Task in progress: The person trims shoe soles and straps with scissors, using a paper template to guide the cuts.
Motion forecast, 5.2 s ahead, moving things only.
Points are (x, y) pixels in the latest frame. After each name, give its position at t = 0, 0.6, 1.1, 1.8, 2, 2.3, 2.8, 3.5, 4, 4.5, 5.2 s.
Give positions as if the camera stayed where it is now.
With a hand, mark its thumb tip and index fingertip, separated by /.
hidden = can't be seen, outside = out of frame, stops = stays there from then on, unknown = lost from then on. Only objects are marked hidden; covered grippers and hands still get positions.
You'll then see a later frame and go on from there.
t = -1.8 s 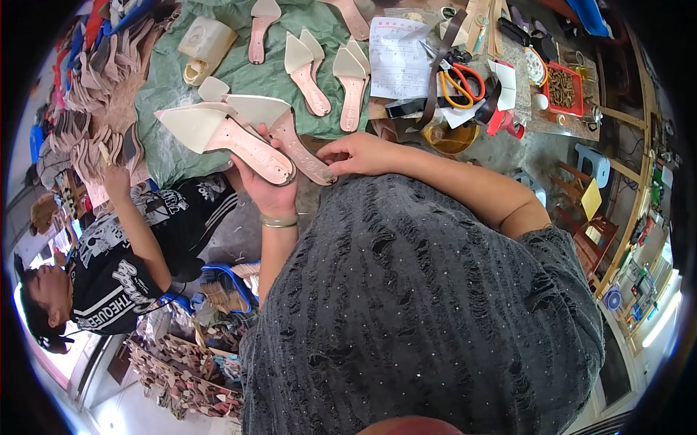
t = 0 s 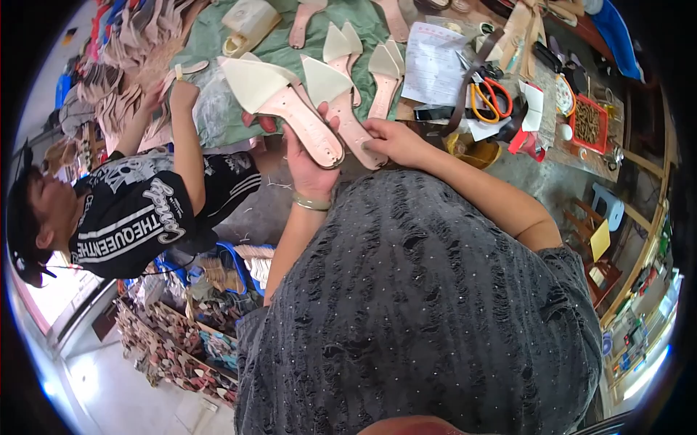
cream pointed mule with pink insole: (285, 85) (287, 96) (317, 80) (312, 87) (311, 90) (300, 100) (300, 118) (315, 11) (349, 4) (356, 9) (361, 9)
cream pointed mule with pink insole: (340, 107) (370, 66) (342, 62) (411, 55) (428, 53) (465, 53) (474, 62) (523, 94) (538, 111) (525, 99) (499, 80)
cream pointed mule with pink insole: (283, 103) (290, 90) (328, 72) (426, 57) (444, 55) (480, 55) (490, 65) (536, 100) (550, 120) (536, 105) (511, 89)
left hand: (278, 129)/(306, 105) (287, 116)/(313, 95) (327, 105)/(331, 89) (310, 104)/(337, 88) (311, 106)/(336, 90) (305, 112)/(327, 96) (307, 132)/(307, 126) (332, 36)/(317, 21) (356, 25)/(341, 11) (359, 30)/(343, 16) (351, 18)/(342, 11)
right hand: (366, 147)/(358, 134) (366, 122)/(370, 94) (344, 136)/(361, 97) (404, 105)/(416, 80) (416, 96)/(431, 72) (445, 88)/(460, 68) (458, 101)/(472, 83) (497, 124)/(512, 108) (514, 139)/(529, 127) (501, 128)/(520, 115) (470, 122)/(493, 103)

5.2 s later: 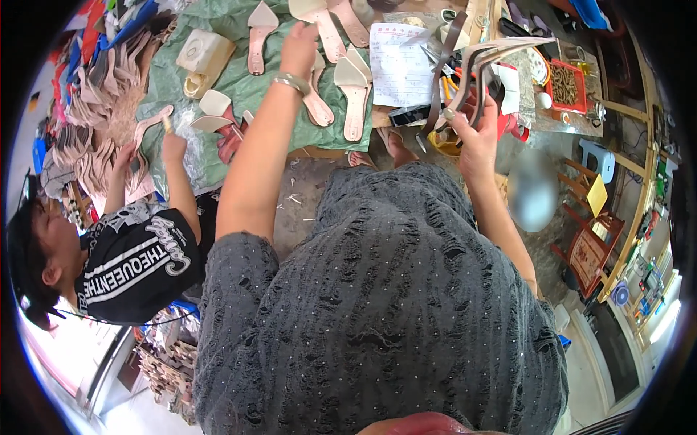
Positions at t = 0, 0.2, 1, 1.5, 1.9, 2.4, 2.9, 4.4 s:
cream pointed mule with pink insole: (469, 65) (398, 63) (288, 111) (283, 109) stops
cream pointed mule with pink insole: (482, 72) (411, 64) (269, 96) (263, 95) stops
long black strap with grey backing: (411, 114) (411, 114) (411, 114) (411, 114) (411, 114) (409, 116) (414, 112) (361, 180)
brown leather strap: (439, 71) (439, 71) (439, 71) (439, 71) (439, 71) (439, 71) (441, 52) (445, 52)
left hand: (315, 30)/(305, 25) (355, 90)/(350, 73) (287, 123)/(289, 115) (284, 121)/(271, 112) (306, 129)/(291, 115) (397, 129)/(395, 109) (395, 124)/(391, 114) (329, 214)/(316, 197)
right hand: (449, 112)/(467, 89) (395, 120)/(412, 90) (359, 165)/(354, 141) (439, 129)/(439, 121) (484, 109)/(484, 103) (427, 113)/(445, 93) (454, 88)/(458, 75) (440, 90)/(440, 66)

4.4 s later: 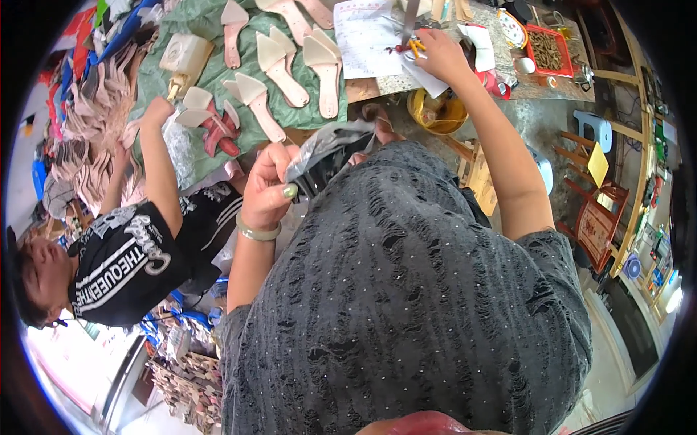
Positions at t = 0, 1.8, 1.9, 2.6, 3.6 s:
long black strap with grey backing: (327, 152) (352, 135) (354, 128) (430, 149) (446, 208)
left hand: (293, 191)/(280, 176) (280, 176)/(286, 162) (273, 177)/(277, 164) (283, 182)/(285, 178) (438, 207)/(448, 186)
right hand: (414, 61)/(410, 36) (445, 128)/(436, 130) (466, 127)/(458, 129) (558, 160)/(551, 163) (465, 168)/(464, 150)

